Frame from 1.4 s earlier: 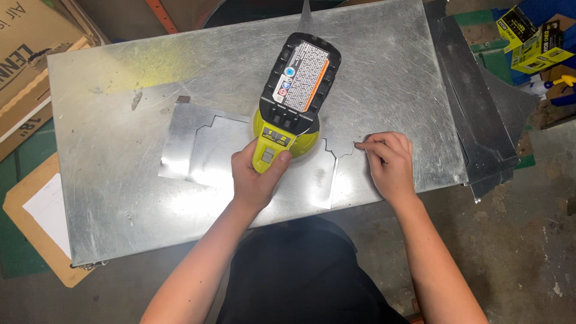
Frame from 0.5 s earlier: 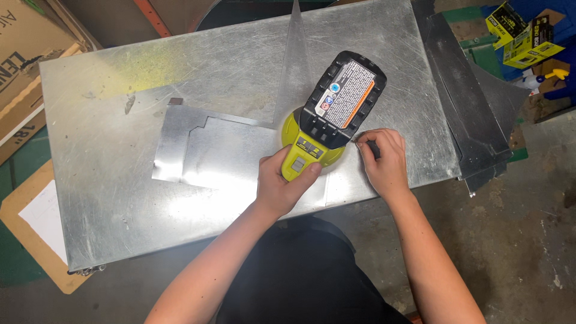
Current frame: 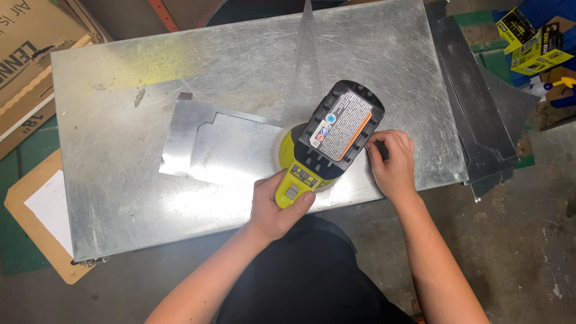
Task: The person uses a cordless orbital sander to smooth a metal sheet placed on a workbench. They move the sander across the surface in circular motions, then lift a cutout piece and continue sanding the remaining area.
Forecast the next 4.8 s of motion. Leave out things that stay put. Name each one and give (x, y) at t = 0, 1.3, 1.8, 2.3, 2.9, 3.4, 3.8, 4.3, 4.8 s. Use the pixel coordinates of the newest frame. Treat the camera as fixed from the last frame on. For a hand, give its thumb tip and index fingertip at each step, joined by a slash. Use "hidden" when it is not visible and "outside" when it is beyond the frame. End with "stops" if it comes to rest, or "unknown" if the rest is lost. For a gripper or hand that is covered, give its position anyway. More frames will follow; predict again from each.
green cordless orbital sander: (322, 146) (201, 145) (184, 136) (176, 121) (240, 130) (276, 127) (299, 107) (306, 73) (313, 27)
left hand: (318, 189)/(308, 192) (204, 193)/(202, 197) (189, 183)/(190, 194) (181, 170)/(187, 177) (235, 179)/(230, 184) (267, 173)/(263, 177) (289, 152)/(281, 160) (299, 117)/(291, 130) (308, 62)/(301, 87)
right hand: (369, 144)/(371, 144) (368, 143)/(353, 145) (369, 144)/(353, 145) (368, 144)/(353, 145) (368, 143)/(353, 146) (368, 144)/(354, 146) stops

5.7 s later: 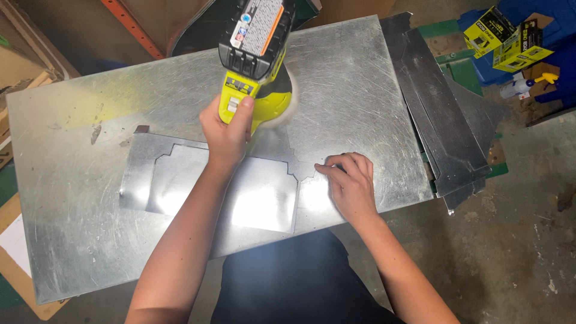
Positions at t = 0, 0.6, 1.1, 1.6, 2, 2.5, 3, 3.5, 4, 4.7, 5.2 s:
green cordless orbital sander: (255, 63) (248, 115) (261, 141) (283, 152) (271, 158) (261, 182) (239, 195) (183, 187) (134, 186) (91, 169) (153, 168)
left hand: (250, 94)/(249, 123) (243, 160)/(240, 171) (256, 185)/(251, 192) (275, 198)/(267, 204) (267, 203)/(259, 209) (255, 229)/(247, 233) (232, 242)/(228, 245) (182, 239)/(180, 239) (139, 235)/(143, 246) (100, 215)/(116, 224) (154, 216)/(156, 224)
right hand: (330, 172)/(316, 170) (330, 170)/(328, 170) (330, 168)/(330, 169) (329, 167)/(331, 170) (329, 168)/(330, 170) (330, 169)/(330, 171) (328, 168)/(329, 170) (326, 161)/(325, 161) (311, 156)/(310, 156) (310, 152)/(310, 150) (308, 152)/(307, 150)

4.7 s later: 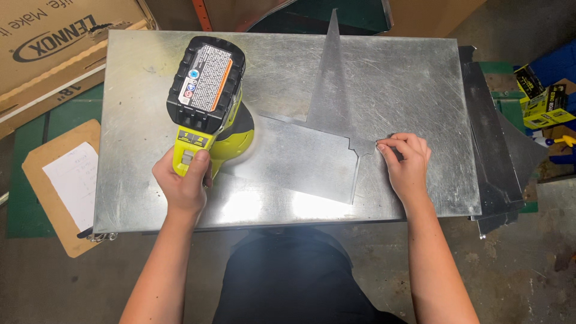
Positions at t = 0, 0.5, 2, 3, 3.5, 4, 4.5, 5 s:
green cordless orbital sander: (206, 108) (260, 120) (353, 102) (359, 42) (367, 28) (354, 66) (340, 100) (318, 139)
left hand: (205, 151)/(208, 165) (253, 163)/(246, 173) (341, 142)/(329, 152) (348, 80)/(339, 91) (356, 63)/(347, 78) (343, 105)/(333, 117) (329, 140)/(319, 153) (308, 181)/(296, 189)

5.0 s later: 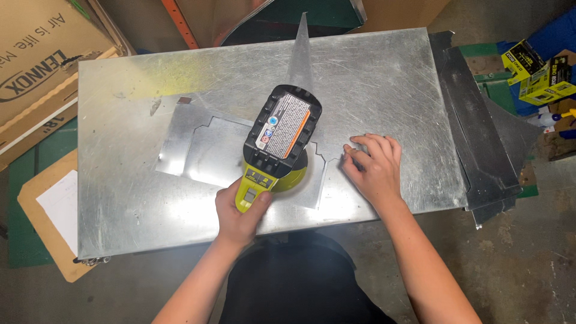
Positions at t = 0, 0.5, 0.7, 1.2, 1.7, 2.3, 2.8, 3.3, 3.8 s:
green cordless orbital sander: (277, 148) (291, 164) (302, 158) (315, 127) (299, 113) (249, 132) (187, 140) (169, 129) (218, 126)
left hand: (270, 191)/(261, 201) (280, 208)/(272, 213) (290, 202)/(283, 207) (306, 170)/(298, 180) (291, 154)/(284, 167) (246, 176)/(242, 189) (190, 181)/(193, 195) (172, 169)/(180, 184) (213, 167)/(214, 181)

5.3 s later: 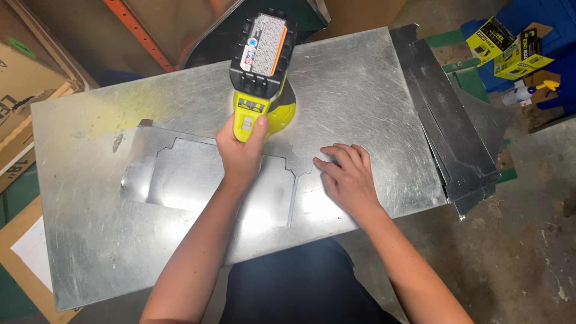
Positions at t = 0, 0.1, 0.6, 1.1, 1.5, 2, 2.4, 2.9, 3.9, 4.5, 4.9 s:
green cordless orbital sander: (261, 79) (258, 69) (256, 61) (261, 99) (266, 117) (269, 137) (269, 143) (270, 167) (175, 185) (129, 185) (119, 183)
left hand: (265, 118)/(259, 132) (262, 109)/(258, 124) (258, 99)/(257, 119) (263, 139)/(258, 152) (265, 160)/(260, 171) (268, 179)/(263, 190) (270, 188)/(264, 201) (268, 213)/(263, 220) (180, 233)/(180, 245) (137, 230)/(147, 239) (128, 227)/(141, 236)
right hand: (325, 169)/(314, 163) (325, 170)/(314, 163) (325, 169)/(314, 164) (323, 170)/(315, 165) (319, 167)/(317, 164) (320, 161)/(323, 159) (320, 155)/(324, 155) stops

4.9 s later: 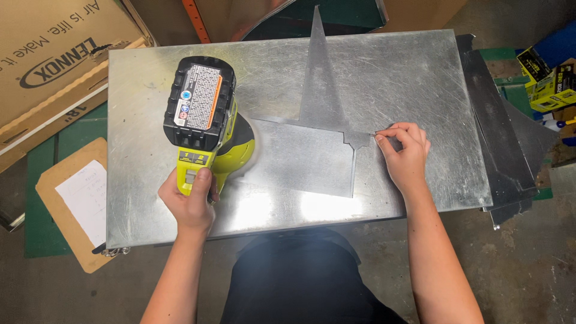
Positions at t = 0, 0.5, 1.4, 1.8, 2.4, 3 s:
green cordless orbital sander: (203, 126) (259, 130) (327, 86) (334, 55) (333, 42) (227, 73)
left hand: (206, 168)/(211, 182) (255, 171)/(250, 184) (309, 121)/(312, 143) (314, 88)/(322, 112) (311, 79)/(320, 94) (200, 130)/(215, 136)

